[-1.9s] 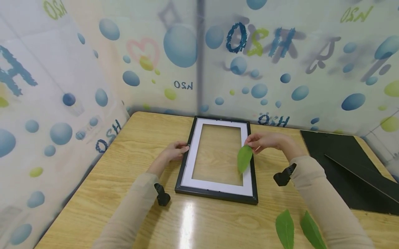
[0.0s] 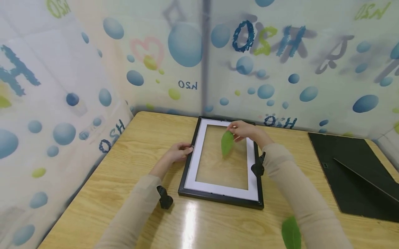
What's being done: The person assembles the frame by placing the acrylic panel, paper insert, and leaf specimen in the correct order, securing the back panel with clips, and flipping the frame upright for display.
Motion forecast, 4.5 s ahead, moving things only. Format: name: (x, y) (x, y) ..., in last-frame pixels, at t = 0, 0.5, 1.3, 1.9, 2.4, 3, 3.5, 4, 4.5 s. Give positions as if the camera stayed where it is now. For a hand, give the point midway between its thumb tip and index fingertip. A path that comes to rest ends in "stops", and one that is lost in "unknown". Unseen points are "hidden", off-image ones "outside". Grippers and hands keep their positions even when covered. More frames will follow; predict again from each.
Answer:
green leaf: (228, 143) (223, 138) (218, 137) stops
right hand: (225, 131) (220, 127) (218, 126) (217, 121) (222, 122) (226, 127) (235, 130) (241, 133) (250, 135)

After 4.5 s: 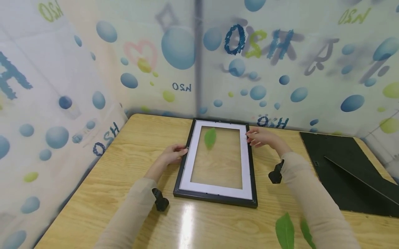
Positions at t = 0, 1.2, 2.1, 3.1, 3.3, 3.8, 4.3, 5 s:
green leaf: (285, 232) (285, 232) (285, 232) (285, 232) (285, 232) (286, 234) (283, 223) (271, 200)
right hand: (244, 135) (253, 159) (268, 190) (278, 208) (280, 211) (284, 215) (279, 205) (267, 184)

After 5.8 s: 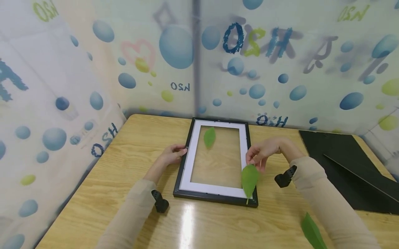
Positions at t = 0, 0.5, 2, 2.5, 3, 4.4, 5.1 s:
green leaf: (250, 181) (240, 165) (230, 138) (227, 139) stops
right hand: (247, 167) (240, 153) (232, 128) (232, 123) (238, 129) (260, 158) (278, 182)

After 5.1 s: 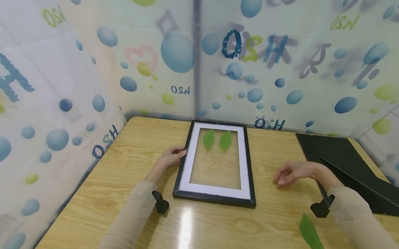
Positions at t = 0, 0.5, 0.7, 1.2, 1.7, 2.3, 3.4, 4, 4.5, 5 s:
green leaf: (310, 232) (310, 232) (310, 232) (310, 232) (312, 236) (299, 214) (270, 181) (251, 173) (241, 169) (229, 164)
right hand: (275, 182) (289, 199) (292, 206) (299, 216) (303, 221) (286, 197) (260, 168) (243, 162) (234, 157) (224, 152)

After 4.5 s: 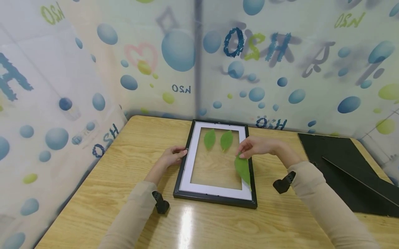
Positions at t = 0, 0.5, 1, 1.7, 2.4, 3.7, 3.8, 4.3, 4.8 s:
green leaf: (243, 169) (230, 164) (220, 161) stops
right hand: (236, 157) (225, 152) (216, 148) (213, 145) (215, 143) (234, 149) (237, 149) (251, 152) (268, 154)

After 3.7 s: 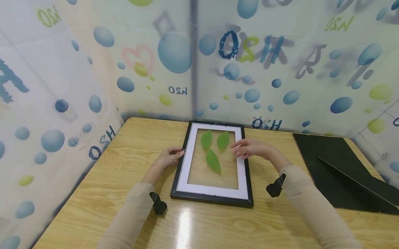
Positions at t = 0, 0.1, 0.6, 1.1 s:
right hand: (230, 149) (233, 149) (247, 152) (264, 153)

